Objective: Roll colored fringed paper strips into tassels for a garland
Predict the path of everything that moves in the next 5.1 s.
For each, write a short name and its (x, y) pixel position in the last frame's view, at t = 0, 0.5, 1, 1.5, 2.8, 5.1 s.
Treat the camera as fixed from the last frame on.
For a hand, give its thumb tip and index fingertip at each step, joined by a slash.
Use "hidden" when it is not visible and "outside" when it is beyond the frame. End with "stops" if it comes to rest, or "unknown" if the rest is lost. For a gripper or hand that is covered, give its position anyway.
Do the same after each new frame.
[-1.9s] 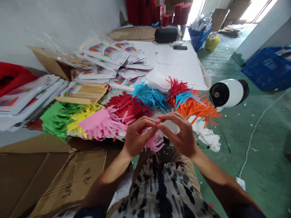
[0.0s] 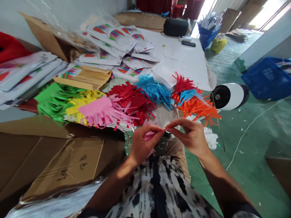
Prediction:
pink fringed paper tassel: (151, 137) (154, 140) (155, 140) (156, 142) (166, 88) (166, 88)
left hand: (164, 132)/(163, 132) (171, 137)/(170, 136) (171, 137)/(164, 134) (170, 135)/(166, 132) (142, 131)/(146, 130) (83, 117)/(85, 118)
right hand: (167, 129)/(167, 128) (172, 133)/(173, 132) (171, 134)/(170, 133) (172, 131)/(170, 131) (163, 105)/(157, 101) unknown

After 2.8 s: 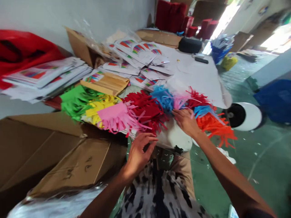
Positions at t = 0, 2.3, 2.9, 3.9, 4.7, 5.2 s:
pink fringed paper strip: (116, 116) (116, 116) (114, 124) (117, 119) (147, 99) (190, 103)
left hand: (156, 142)/(159, 142) (101, 120)/(102, 121) (97, 122)/(98, 119) (103, 120)/(105, 115) (97, 120)/(99, 115) (108, 122)/(111, 113)

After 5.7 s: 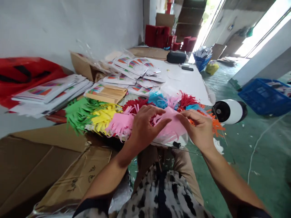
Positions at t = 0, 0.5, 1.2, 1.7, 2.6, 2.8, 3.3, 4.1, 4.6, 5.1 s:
pink fringed paper strip: (169, 124) (176, 145) (189, 129) (168, 135) (171, 136) (171, 137) (170, 137) (170, 138) (174, 138) (176, 135)
left hand: (170, 119)/(165, 116) (182, 138)/(175, 135) (175, 139)/(168, 137) (151, 136)/(161, 122) (165, 135)/(163, 137) (163, 135)/(162, 137) (163, 132)/(161, 136) (162, 133)/(160, 135) (168, 135)/(174, 134) (168, 141)/(177, 140)
right hand: (180, 115)/(177, 120) (186, 135)/(180, 134) (207, 129)/(208, 128) (177, 144)/(174, 145) (180, 136)/(181, 139) (179, 135)/(182, 138) (178, 134)/(182, 138) (178, 134)/(181, 138) (178, 134)/(182, 138) (184, 146)/(179, 140)

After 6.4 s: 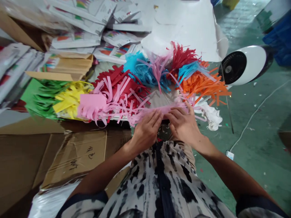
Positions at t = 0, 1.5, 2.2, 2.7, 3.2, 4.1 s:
left hand: (155, 129)/(164, 116) (151, 115)/(154, 111) (156, 120)/(158, 119) (157, 117)/(157, 116) (150, 115)/(148, 116) (150, 118)/(156, 116)
right hand: (171, 121)/(166, 117) (166, 114)/(166, 111) (174, 120)/(170, 119) (164, 115)/(163, 115) (167, 113)/(169, 114) (169, 119)/(161, 117)

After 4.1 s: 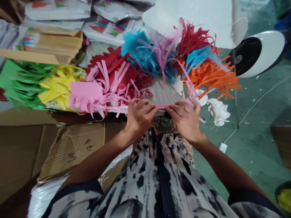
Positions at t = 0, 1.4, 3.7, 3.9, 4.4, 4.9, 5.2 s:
pink fringed paper strip: (161, 107) (160, 106) (164, 159) (165, 165) (144, 149) (146, 160) (139, 144)
left hand: (153, 111)/(159, 109) (153, 105)/(150, 106) (163, 148)/(157, 145) (165, 151)/(160, 153) (124, 138)/(127, 135) (151, 139)/(149, 139) (140, 127)/(140, 128)
right hand: (173, 112)/(164, 110) (170, 103)/(171, 106) (161, 140)/(162, 142) (165, 147)/(164, 150) (159, 147)/(153, 145) (147, 137)/(147, 140) (150, 73)/(147, 76)

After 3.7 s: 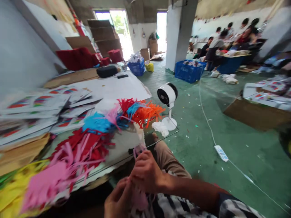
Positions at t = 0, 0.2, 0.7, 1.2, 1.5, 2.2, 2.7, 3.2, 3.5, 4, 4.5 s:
pink fringed paper strip: (140, 197) (139, 201) (110, 196) (108, 201) (105, 196) (106, 185) (76, 200) (78, 215) (85, 217) (91, 217) (95, 212)
left hand: (132, 184)/(132, 188) (133, 184)/(134, 193) (80, 188)/(86, 188) (110, 178)/(111, 181) (104, 177)/(105, 179) (105, 183)/(106, 182) (84, 187)/(87, 186) (94, 192)/(95, 189) (101, 195)/(97, 195) (107, 197)/(102, 198) (107, 196)/(103, 196)
right hand: (129, 178)/(132, 179) (131, 181)/(131, 184) (132, 188)/(126, 190) (103, 177)/(104, 181) (97, 135)/(98, 137) (110, 107)/(110, 107) (83, 154)/(82, 153) (92, 188)/(84, 191) (97, 192)/(96, 194) (104, 193)/(103, 195) (108, 189)/(110, 187)

